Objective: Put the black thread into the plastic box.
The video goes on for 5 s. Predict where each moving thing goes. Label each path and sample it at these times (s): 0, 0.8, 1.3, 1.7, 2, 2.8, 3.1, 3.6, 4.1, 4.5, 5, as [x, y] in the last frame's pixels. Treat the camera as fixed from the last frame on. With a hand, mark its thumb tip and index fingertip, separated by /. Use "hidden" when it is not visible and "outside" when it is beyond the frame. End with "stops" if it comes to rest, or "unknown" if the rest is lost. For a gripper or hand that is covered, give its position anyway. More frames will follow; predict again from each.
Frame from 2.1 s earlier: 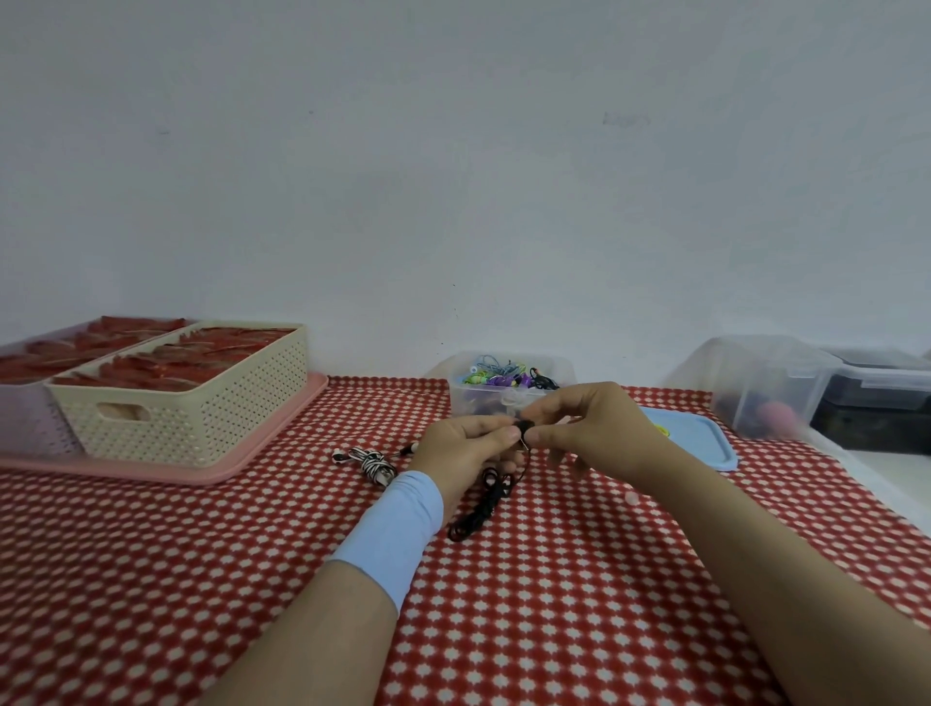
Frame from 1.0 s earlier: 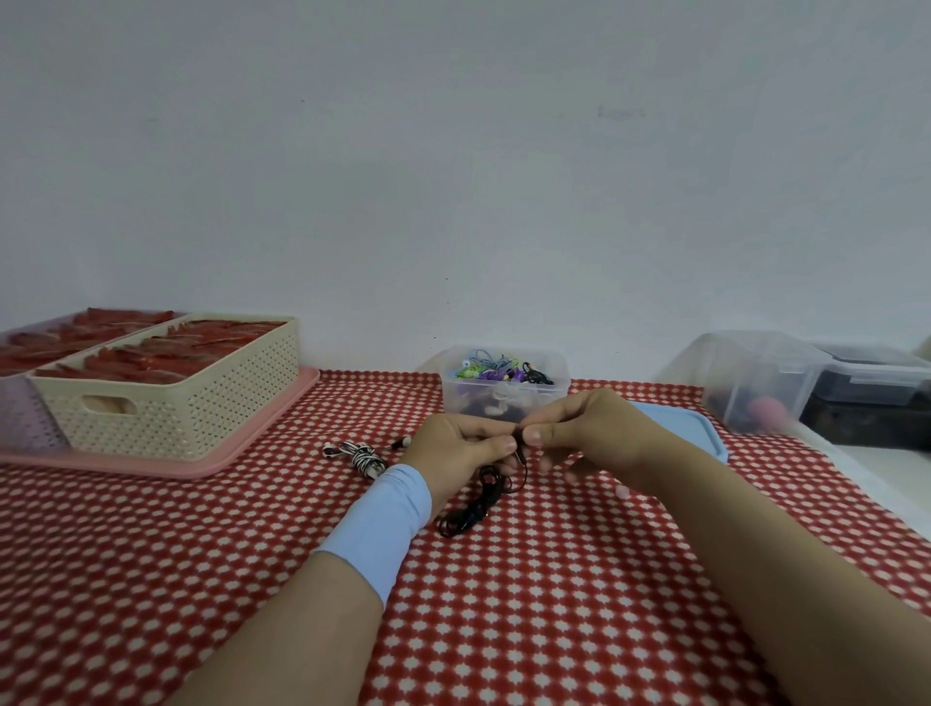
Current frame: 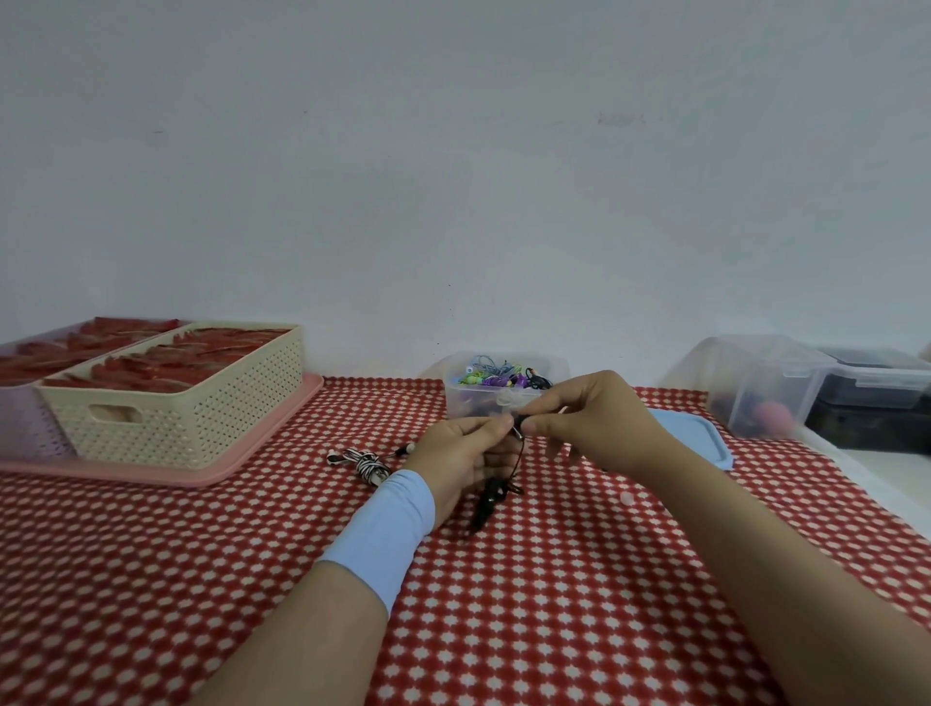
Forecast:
black corded earphones (black thread): [492, 496] [507, 510] [513, 506] [523, 514] [524, 513] [511, 511] stops
small black ear tip: hidden [606, 467] [606, 467] [608, 468] [610, 469] [553, 430] [529, 414] [516, 419] [521, 423] hidden hidden
left hand: [512, 419]/[523, 432] [517, 438]/[516, 425] [520, 437]/[519, 424] [490, 437]/[509, 438] [516, 477]/[524, 469] [508, 432]/[525, 422] [504, 436]/[519, 412] [505, 429]/[520, 420] [509, 432]/[521, 422] [512, 440]/[525, 429] [523, 442]/[540, 431]
right hand: [524, 425]/[519, 419] [525, 419]/[521, 425] [529, 427]/[524, 425] [553, 444]/[554, 452] [606, 461]/[589, 452] [544, 427]/[545, 425] [535, 420]/[531, 413] [522, 421]/[513, 420] [529, 425]/[517, 424] [529, 437]/[515, 436] [542, 441]/[527, 441]

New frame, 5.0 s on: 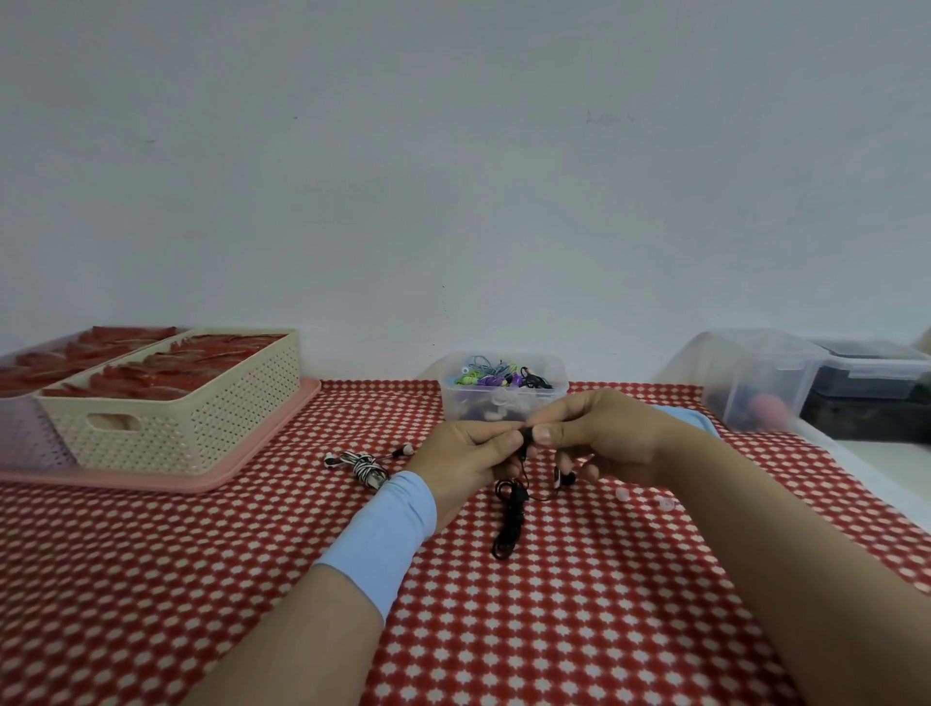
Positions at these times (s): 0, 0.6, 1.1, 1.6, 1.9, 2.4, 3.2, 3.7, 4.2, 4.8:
left hand: [518, 440]/[535, 429] [512, 428]/[527, 423] [511, 429]/[522, 422] [506, 423]/[517, 428] [505, 423]/[518, 431] [507, 428]/[517, 428] [509, 430]/[517, 420] [507, 426]/[523, 418] [509, 422]/[528, 413] [508, 420]/[519, 421]
right hand: [535, 439]/[521, 439] [527, 423]/[514, 419] [527, 428]/[515, 420] [522, 428]/[511, 421] [522, 428]/[513, 423] [517, 432]/[505, 421] [526, 411]/[513, 412] [520, 421]/[508, 416] [524, 417]/[510, 413] [521, 421]/[509, 408]

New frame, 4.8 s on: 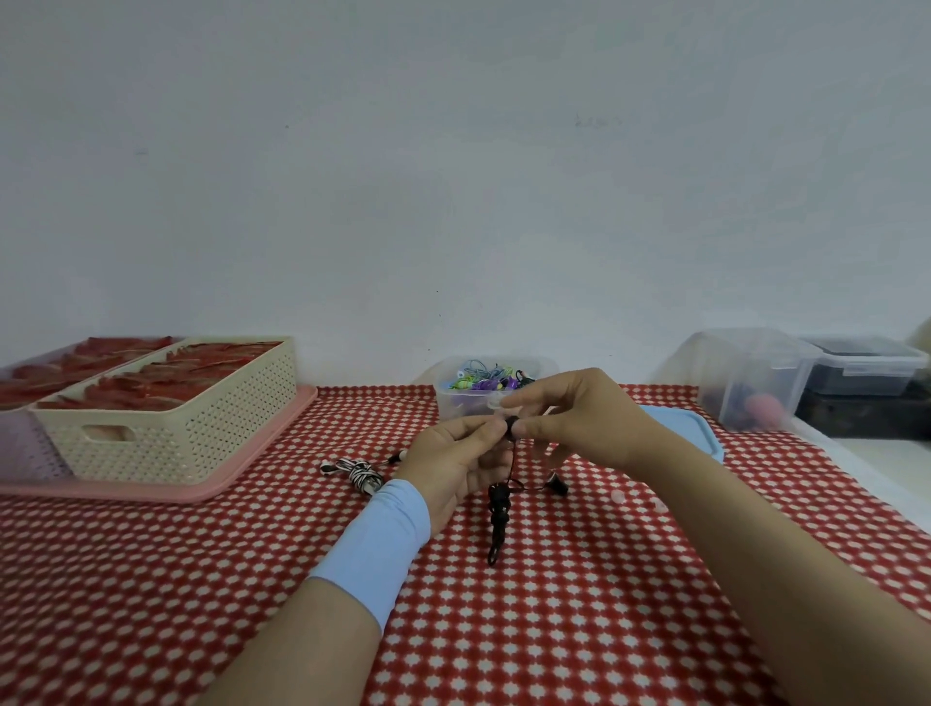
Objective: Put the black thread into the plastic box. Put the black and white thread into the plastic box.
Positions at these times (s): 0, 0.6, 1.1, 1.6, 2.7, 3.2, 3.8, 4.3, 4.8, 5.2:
black corded earphones (black thread): [499, 512] [507, 516] [497, 401] [493, 366] [487, 371] stops
black and white corded earphones (striped thread): [361, 476] [361, 476] hidden hidden [361, 477] [524, 485] [542, 496] [537, 496] [515, 475] [515, 477]
small translucent ear tip: [617, 496] [617, 496] [617, 496] [617, 496] [617, 496] [617, 496] [585, 457] [561, 427] [529, 417] [528, 421]
left hand: [503, 424]/[514, 425] [542, 524]/[509, 482] [495, 416]/[504, 384] [478, 370]/[484, 357] [369, 490]/[382, 459] [503, 476]/[530, 468] [563, 470]/[574, 475] [563, 474]/[570, 467] [525, 421]/[534, 416] [524, 427]/[536, 423]
right hand: [515, 426]/[503, 412] [565, 483]/[518, 451] [528, 415]/[527, 413] [517, 370]/[524, 352] [400, 468]/[389, 470] [560, 461]/[549, 464] [584, 463]/[573, 470] [561, 435]/[556, 439] [537, 421]/[523, 420] [537, 425]/[520, 425]

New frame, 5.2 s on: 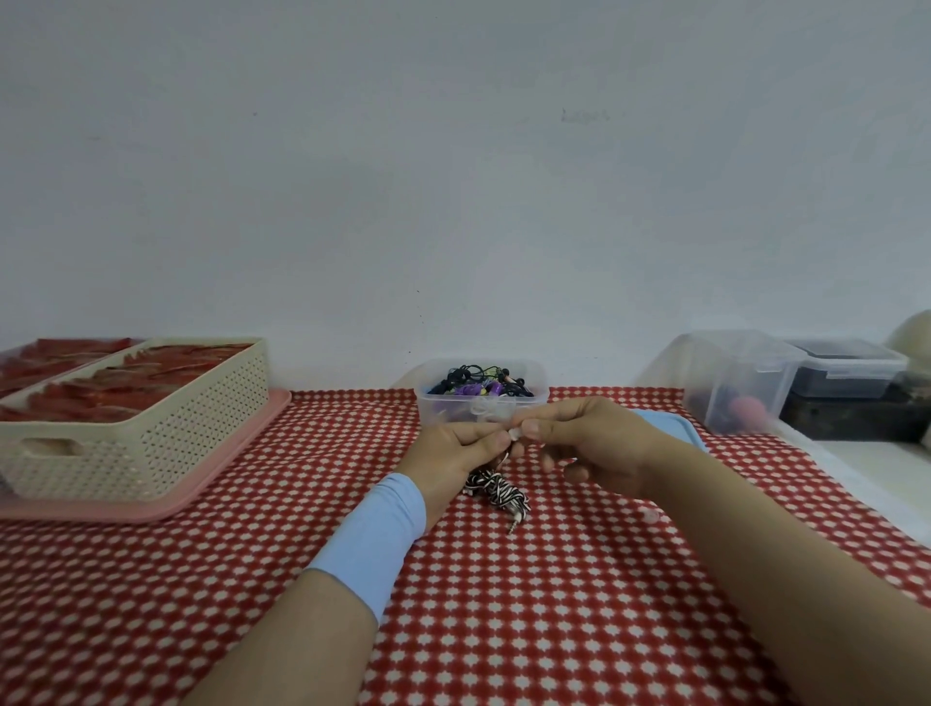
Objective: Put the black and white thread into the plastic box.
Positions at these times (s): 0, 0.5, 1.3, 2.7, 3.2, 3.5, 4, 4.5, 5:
black and white corded earphones (striped thread): [500, 492] [504, 495] [507, 497] [513, 502] [512, 505] [517, 503] [516, 503] [534, 486] [540, 481]
small translucent ear tip: [652, 515] [652, 515] [652, 515] [652, 515] [652, 515] [652, 515] [652, 515] [583, 468] [517, 422]
left hand: [509, 435]/[521, 430] [511, 442]/[520, 433] [513, 438]/[517, 436] [516, 448]/[530, 440] [519, 444]/[526, 441] [491, 440]/[508, 446] [489, 489]/[498, 474] [493, 423]/[513, 444] [502, 440]/[512, 425]
right hand: [522, 433]/[505, 433] [521, 439]/[506, 436] [520, 432]/[511, 425] [524, 435]/[510, 441] [522, 440]/[517, 441] [542, 453]/[541, 453] [569, 446]/[572, 454] [583, 472]/[573, 474] [522, 422]/[514, 421]

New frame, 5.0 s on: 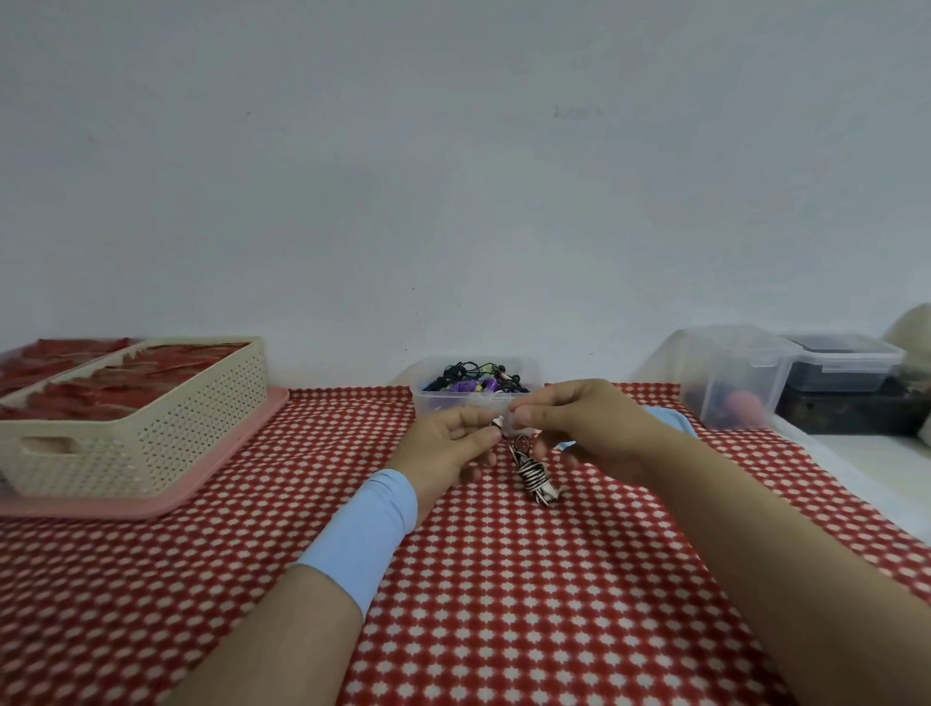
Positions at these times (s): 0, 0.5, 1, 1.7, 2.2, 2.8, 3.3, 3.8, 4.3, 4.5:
black and white corded earphones (striped thread): [534, 476] [531, 477] [524, 478] [517, 475] [514, 477] [512, 477] [518, 485] [515, 486] [514, 479] [515, 478]
left hand: [496, 435]/[506, 421] [503, 438]/[517, 420] [504, 434]/[517, 420] [499, 430]/[509, 422] [500, 431]/[510, 435] [497, 429]/[509, 431] [505, 439]/[519, 440] [505, 445]/[514, 446] [500, 433]/[508, 429] [502, 432]/[505, 429]
right hand: [515, 417]/[508, 417] [515, 422]/[499, 423] [514, 424]/[502, 425] [510, 427]/[505, 420] [509, 429]/[503, 424] [507, 422]/[498, 420] [514, 440]/[502, 436] [514, 447]/[502, 443] [509, 430]/[498, 422] [507, 429]/[500, 422]

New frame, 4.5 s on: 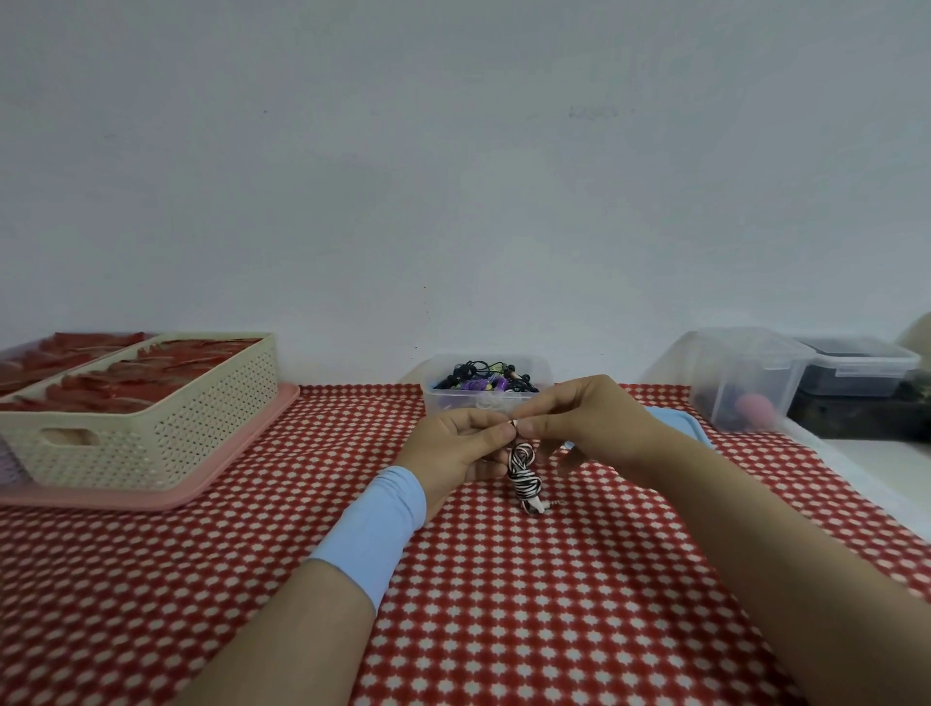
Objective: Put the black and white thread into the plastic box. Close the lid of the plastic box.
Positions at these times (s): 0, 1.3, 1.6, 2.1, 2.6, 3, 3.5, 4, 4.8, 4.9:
black and white corded earphones (striped thread): [525, 477] [530, 475] [527, 478] [519, 468] [532, 320] [522, 359] stops
light blue plastic lid: [669, 428] [669, 428] [669, 428] [669, 428] [669, 428] [669, 428] [669, 428] [671, 374] [600, 241] [535, 267]
left hand: [513, 431]/[516, 428] [516, 426]/[529, 423] [512, 431]/[525, 428] [500, 422]/[509, 415] [498, 330]/[501, 325] [476, 359]/[478, 356] [521, 372]/[521, 381] [593, 402]/[602, 386] [519, 323]/[536, 317] [481, 339]/[498, 335]
right hand: [519, 428]/[511, 422] [524, 423]/[517, 423] [522, 429]/[517, 424] [501, 480]/[518, 476] [528, 330]/[530, 314] [524, 351]/[517, 344] [533, 364]/[517, 366] [628, 465]/[605, 416] [573, 350]/[565, 357] [526, 360]/[521, 365]

